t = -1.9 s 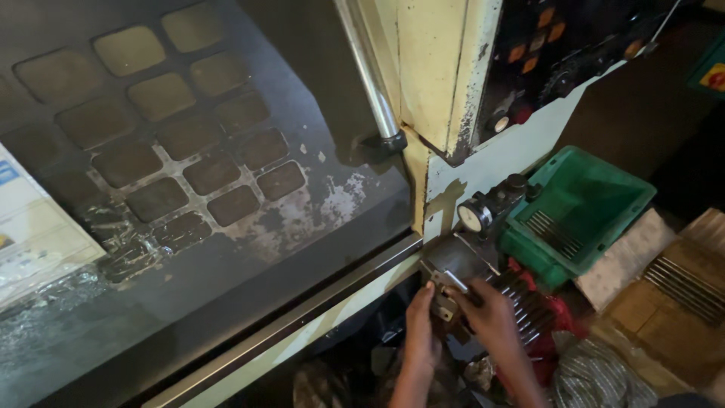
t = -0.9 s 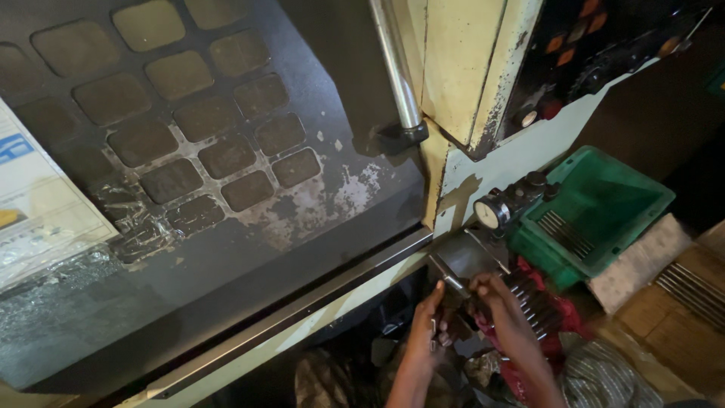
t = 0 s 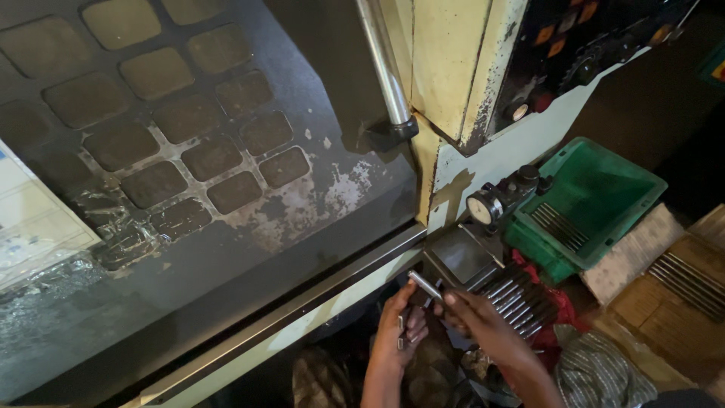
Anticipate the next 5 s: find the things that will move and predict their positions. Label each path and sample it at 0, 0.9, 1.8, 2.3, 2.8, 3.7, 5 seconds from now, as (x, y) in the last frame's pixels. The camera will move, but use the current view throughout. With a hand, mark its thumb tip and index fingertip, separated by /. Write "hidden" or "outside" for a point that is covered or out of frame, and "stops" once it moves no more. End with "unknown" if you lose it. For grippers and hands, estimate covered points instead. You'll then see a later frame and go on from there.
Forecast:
shiny steel rod: (437, 296) (433, 300) (467, 304) (438, 304) (420, 316) (415, 334) (428, 309)
flat metal snap gauge: (415, 307) (413, 309) (397, 280) (421, 285) (418, 283) (410, 300) (407, 286)
left hand: (405, 287)/(420, 289) (404, 292)/(419, 290) (387, 271)/(402, 284) (412, 279)/(424, 295) (407, 273)/(424, 283) (406, 280)/(418, 295) (404, 280)/(417, 290)
right hand: (451, 296)/(441, 315) (445, 309)/(439, 318) (441, 312)/(446, 309) (426, 317)/(428, 297) (429, 325)/(427, 307) (428, 346)/(425, 336) (417, 318)/(429, 289)

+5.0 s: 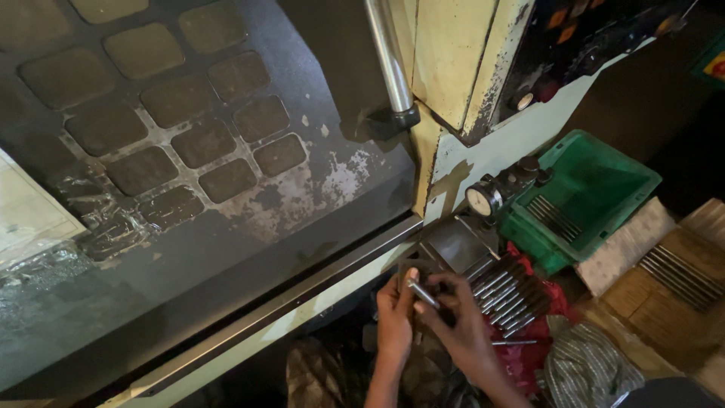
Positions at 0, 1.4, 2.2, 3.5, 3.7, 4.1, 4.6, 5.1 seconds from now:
shiny steel rod: (434, 303) (459, 278) (505, 234) (559, 230) (568, 205) (536, 222) hidden hidden
flat metal snap gauge: (412, 279) (436, 294) (455, 291) (536, 262) (536, 267) hidden hidden hidden
left hand: (410, 272)/(423, 283) (432, 295)/(438, 302) (467, 289)/(465, 278) (551, 264)/(544, 256) (554, 274)/(543, 257) (511, 298)/(512, 287) (508, 290)/(505, 285) (513, 291)/(510, 287)
right hand: (423, 311)/(435, 282) (451, 285)/(446, 291) (496, 238)/(502, 230) (551, 233)/(552, 234) (560, 209)/(565, 208) (532, 224)/(534, 226) (563, 208)/(565, 204) (525, 281)/(534, 274)

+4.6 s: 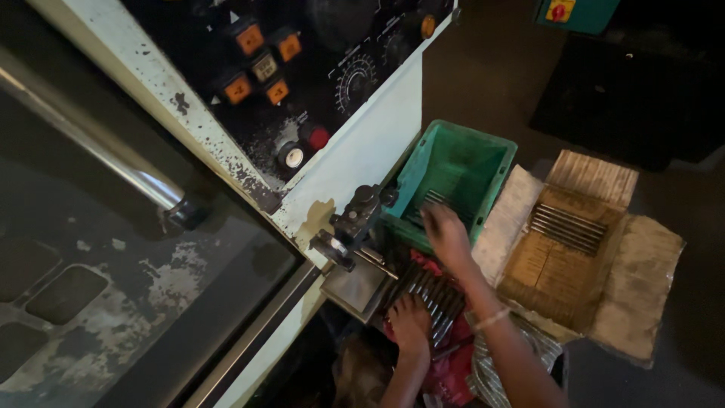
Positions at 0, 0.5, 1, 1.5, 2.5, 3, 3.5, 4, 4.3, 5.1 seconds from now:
shiny steel rod: hidden hidden (427, 305) (391, 319) (100, 355) outside outside outside outside outside
left hand: (417, 306)/(414, 302) (417, 310)/(414, 306) (413, 322)/(411, 315) (374, 348)/(395, 333) outside outside outside outside outside outside
right hand: (425, 218)/(427, 212) (429, 292)/(436, 281) (424, 297)/(419, 300) (414, 305)/(408, 329) (70, 360)/(65, 339) outside outside outside outside outside

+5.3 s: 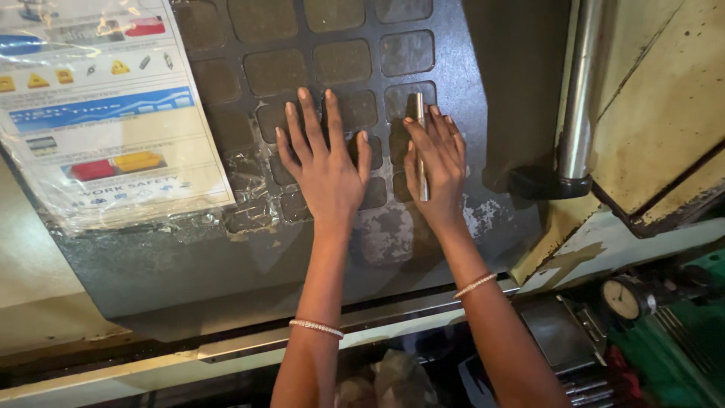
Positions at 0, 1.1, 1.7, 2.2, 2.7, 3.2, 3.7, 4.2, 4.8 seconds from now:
left hand: (359, 132)/(326, 93) (368, 133)/(326, 96) (383, 139)/(336, 92) (376, 134)/(327, 94) (375, 131)/(326, 92) stops

